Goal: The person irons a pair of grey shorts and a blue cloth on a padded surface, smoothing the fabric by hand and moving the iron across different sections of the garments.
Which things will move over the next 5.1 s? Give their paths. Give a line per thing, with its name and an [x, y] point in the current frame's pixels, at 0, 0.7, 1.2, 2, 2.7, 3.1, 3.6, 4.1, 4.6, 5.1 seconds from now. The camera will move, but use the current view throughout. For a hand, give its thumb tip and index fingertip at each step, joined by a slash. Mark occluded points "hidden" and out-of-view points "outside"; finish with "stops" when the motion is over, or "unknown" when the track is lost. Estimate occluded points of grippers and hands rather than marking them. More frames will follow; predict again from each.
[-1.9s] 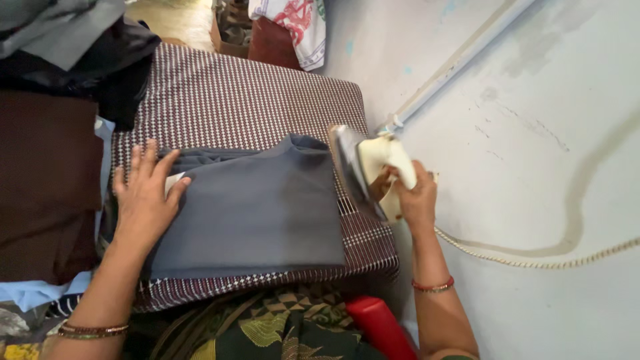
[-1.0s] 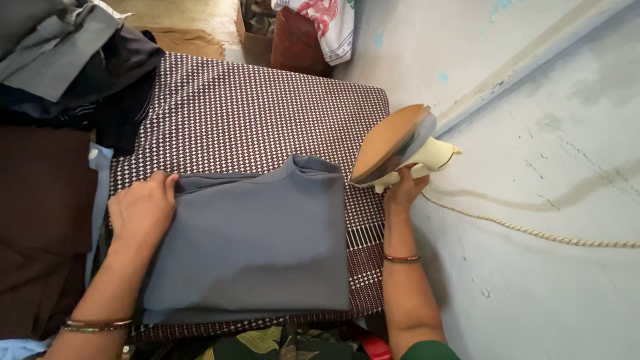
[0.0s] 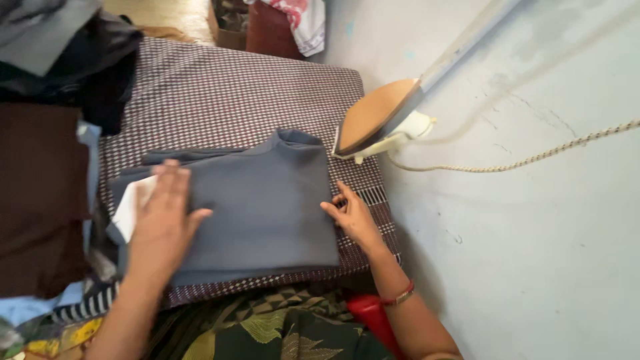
grey shorts: [238, 210] [207, 209] [190, 208] [197, 204] [199, 202] [255, 128] [255, 166] [266, 171] [259, 170] [259, 169]
left hand: [209, 215]/[180, 171] [223, 215]/[225, 182] [146, 186]/[134, 165] [160, 175]/[127, 166] [160, 176]/[131, 166] [170, 151]/[161, 133] [144, 158]/[142, 138] [236, 144]/[211, 121] [213, 142]/[204, 140] [260, 160]/[258, 132]
right hand: [326, 205]/[337, 184] [227, 191]/[241, 146] [143, 218]/[151, 171] [245, 183]/[237, 181] [226, 182]/[221, 171] [274, 115]/[271, 94] [264, 195]/[235, 171] [320, 151]/[331, 137] [298, 135]/[309, 128] [263, 156]/[265, 129]

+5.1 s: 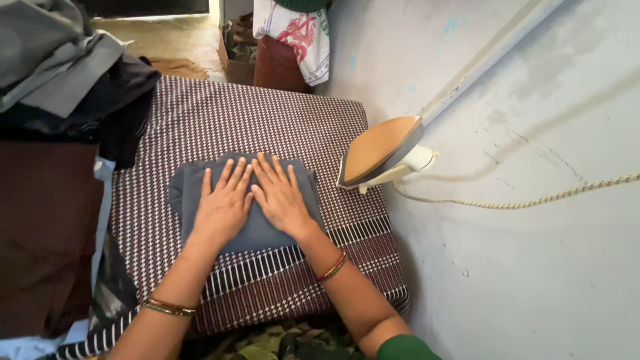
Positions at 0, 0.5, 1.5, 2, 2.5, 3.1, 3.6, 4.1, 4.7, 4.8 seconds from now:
left hand: [250, 192]/[247, 165] [255, 165]/[240, 141] [268, 167]/[252, 156] [263, 171]/[248, 169] [262, 178]/[256, 152] [237, 178]/[237, 153] [259, 207]/[262, 171] [240, 194]/[225, 164] stops
right hand: [253, 189]/[254, 162] [312, 161]/[305, 149] [273, 176]/[285, 152] [266, 178]/[279, 173] [278, 177]/[287, 151] [286, 184]/[303, 162] [255, 201]/[264, 170] [297, 195]/[313, 173] [305, 186]/[305, 178] [304, 186]/[306, 178]

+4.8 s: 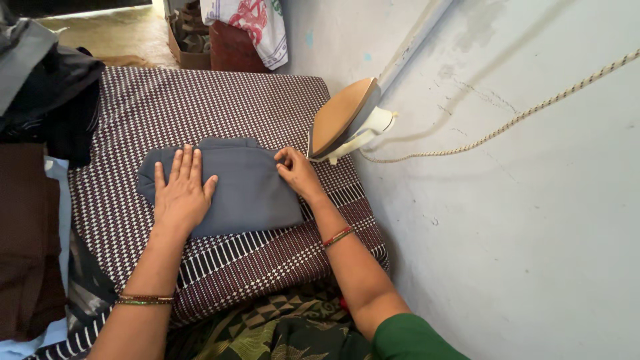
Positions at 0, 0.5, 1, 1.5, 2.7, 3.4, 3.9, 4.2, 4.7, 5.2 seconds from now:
cream electric iron: [350, 121] [350, 121] [350, 121] [353, 124] [259, 183] [250, 169] [274, 161] [288, 160] [302, 158] [291, 169]
left hand: [214, 177]/[195, 149] [213, 177]/[194, 149] [212, 179]/[193, 149] [293, 186]/[284, 157] [215, 182]/[202, 156] [204, 182]/[189, 157] [205, 182]/[191, 156] [203, 183]/[189, 158] [202, 182]/[192, 158] [157, 168]/[160, 149]
right hand: [278, 166]/[278, 157] [276, 165]/[281, 154] [264, 176]/[277, 150] [361, 148]/[369, 142] [264, 168]/[280, 159] [254, 152]/[263, 141] [285, 141]/[288, 117] [297, 135]/[301, 115] [311, 136]/[316, 115] [304, 154]/[308, 121]

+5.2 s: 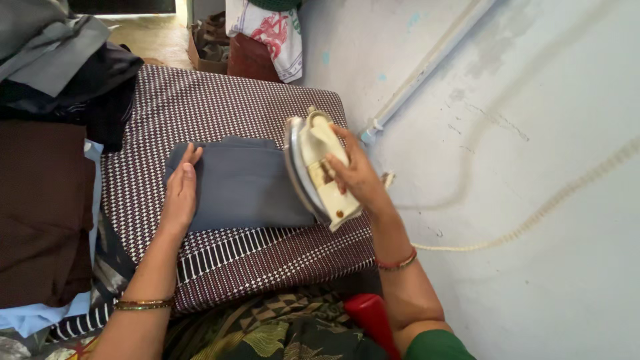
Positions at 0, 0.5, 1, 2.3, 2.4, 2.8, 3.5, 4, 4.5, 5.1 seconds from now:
cream electric iron: [320, 168] [227, 181] [247, 192] [283, 162] [299, 169] [335, 176] [347, 139] [359, 161] [365, 158] [311, 162]
grey shorts: [243, 185] [243, 185] [243, 185] [243, 185] [243, 185] [243, 185] [239, 170] [264, 117] [229, 185] [227, 190]
left hand: [189, 162]/[192, 145] [187, 168]/[165, 141] [205, 174]/[187, 153] [204, 181]/[191, 158] [205, 180]/[194, 157] [263, 225]/[264, 187] [243, 192]/[248, 164] [252, 106]/[241, 98] [194, 180]/[169, 162] [239, 204]/[230, 178]
right hand: [327, 159]/[332, 129] [228, 162]/[222, 132] [254, 176]/[257, 147] [291, 145]/[298, 120] [307, 154]/[314, 129] [340, 161]/[351, 151] [360, 146]/[359, 144] [370, 174]/[364, 177] [370, 170]/[367, 173] [330, 155]/[326, 145]

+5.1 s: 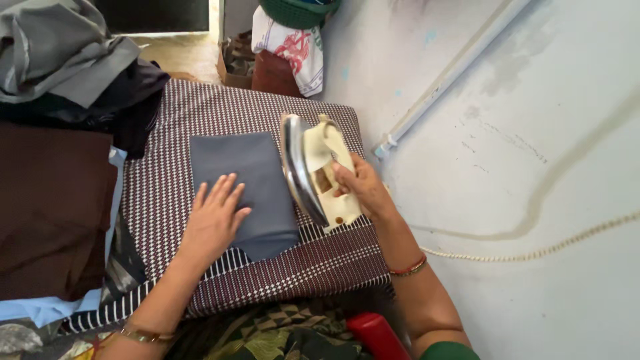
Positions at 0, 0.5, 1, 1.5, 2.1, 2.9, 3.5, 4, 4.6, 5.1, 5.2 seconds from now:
cream electric iron: [318, 172] [253, 173] [257, 176] [273, 159] [229, 207] [251, 195] [278, 183] [242, 164] [232, 195] [240, 190] [252, 199]
left hand: [247, 210]/[239, 184] [225, 228]/[219, 209] [223, 228]/[216, 209] [219, 228]/[209, 206] [208, 225]/[201, 215] [211, 227]/[202, 217] [214, 226]/[206, 217] [214, 226]/[206, 219] [213, 226]/[204, 219] [216, 227]/[208, 221] [217, 228]/[209, 220]
right hand: [337, 165]/[334, 155] [252, 153]/[258, 143] [258, 156]/[258, 128] [282, 142]/[288, 116] [240, 201]/[238, 168] [264, 189]/[264, 157] [286, 172]/[289, 142] [241, 149]/[236, 118] [236, 188]/[230, 155] [244, 179]/[240, 146] [259, 191]/[256, 159]

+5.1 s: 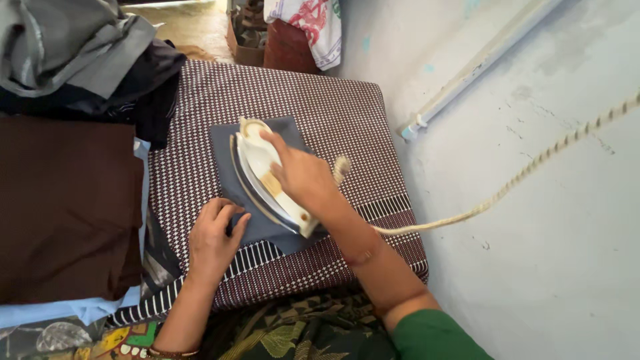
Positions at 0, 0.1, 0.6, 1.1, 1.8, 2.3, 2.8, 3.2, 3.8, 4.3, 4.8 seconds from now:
cream electric iron: [270, 180] [284, 187] [311, 139] [381, 208] [406, 99] [394, 122] [388, 136] [389, 136] [378, 135] stops
grey shorts: [260, 184] [260, 184] [260, 184] [260, 184] [262, 184] [262, 180] [266, 181] [178, 173] outside outside outside
left hand: [247, 217]/[239, 211] [248, 218]/[240, 211] [251, 218]/[243, 212] [234, 202]/[216, 192] [239, 174]/[208, 170] [233, 169]/[215, 169] [252, 163]/[231, 146] [188, 144]/[156, 101] outside outside outside
right hand: [272, 168]/[268, 133] [289, 180]/[286, 147] [313, 124]/[319, 98] [362, 192]/[369, 161] [389, 120]/[386, 114] [383, 140]/[380, 139] [373, 147]/[375, 146] [375, 147]/[378, 144] [397, 183]/[407, 177] [62, 221]/[33, 180] [106, 279]/[79, 267]

